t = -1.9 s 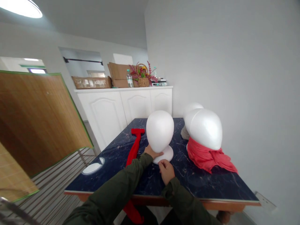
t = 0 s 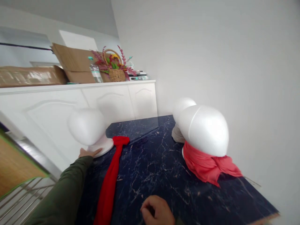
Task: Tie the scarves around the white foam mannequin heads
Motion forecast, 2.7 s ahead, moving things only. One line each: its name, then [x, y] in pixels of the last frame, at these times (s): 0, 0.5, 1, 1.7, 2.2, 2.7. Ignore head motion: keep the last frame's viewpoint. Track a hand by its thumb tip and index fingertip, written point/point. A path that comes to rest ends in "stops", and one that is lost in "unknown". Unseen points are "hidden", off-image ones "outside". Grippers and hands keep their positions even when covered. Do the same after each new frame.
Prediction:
white foam mannequin head: [205, 135] [205, 135] [199, 137] [165, 170] stops
coral pink scarf: [207, 166] [207, 166] [206, 170] outside [166, 221] [160, 221]
left hand: [101, 148]/[88, 147] [142, 186]/[135, 167] [206, 160]/[186, 140] [172, 209]/[145, 186] outside/[176, 224] outside
right hand: [145, 211]/[140, 213] [233, 156]/[233, 150] [215, 151]/[210, 149] [185, 219]/[187, 211] outside [189, 191]/[187, 198]

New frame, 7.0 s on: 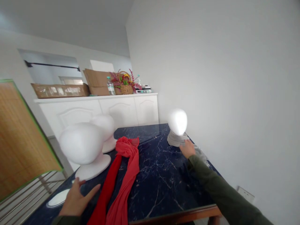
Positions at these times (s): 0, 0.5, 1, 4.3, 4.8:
white foam mannequin head: [178, 126] [177, 126] [169, 146] [165, 168] [165, 168]
light grey scarf: [180, 141] [179, 140] [182, 165] [141, 98] outside
right hand: [181, 147]/[183, 141] [178, 141]/[179, 139] [184, 165]/[179, 162] [200, 75]/[187, 81] outside

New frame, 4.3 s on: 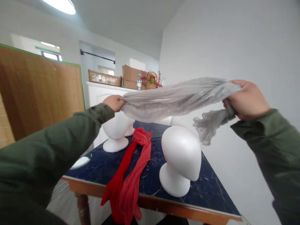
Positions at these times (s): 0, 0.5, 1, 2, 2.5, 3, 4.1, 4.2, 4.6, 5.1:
white foam mannequin head: [180, 159] [180, 159] [180, 159] [117, 151] [93, 148] stops
light grey scarf: [176, 100] [115, 170] [143, 165] [153, 159] stops
left hand: [126, 101]/[123, 106] [127, 118]/[126, 113] [143, 138]/[144, 132] unknown
right hand: [231, 93]/[218, 96] [164, 213]/[155, 189] [150, 206]/[146, 196] [161, 193]/[157, 171] [172, 187]/[171, 173] [170, 188]/[166, 178] [161, 191]/[160, 176] [162, 190]/[160, 175] [163, 189]/[161, 176] [164, 191]/[161, 176]

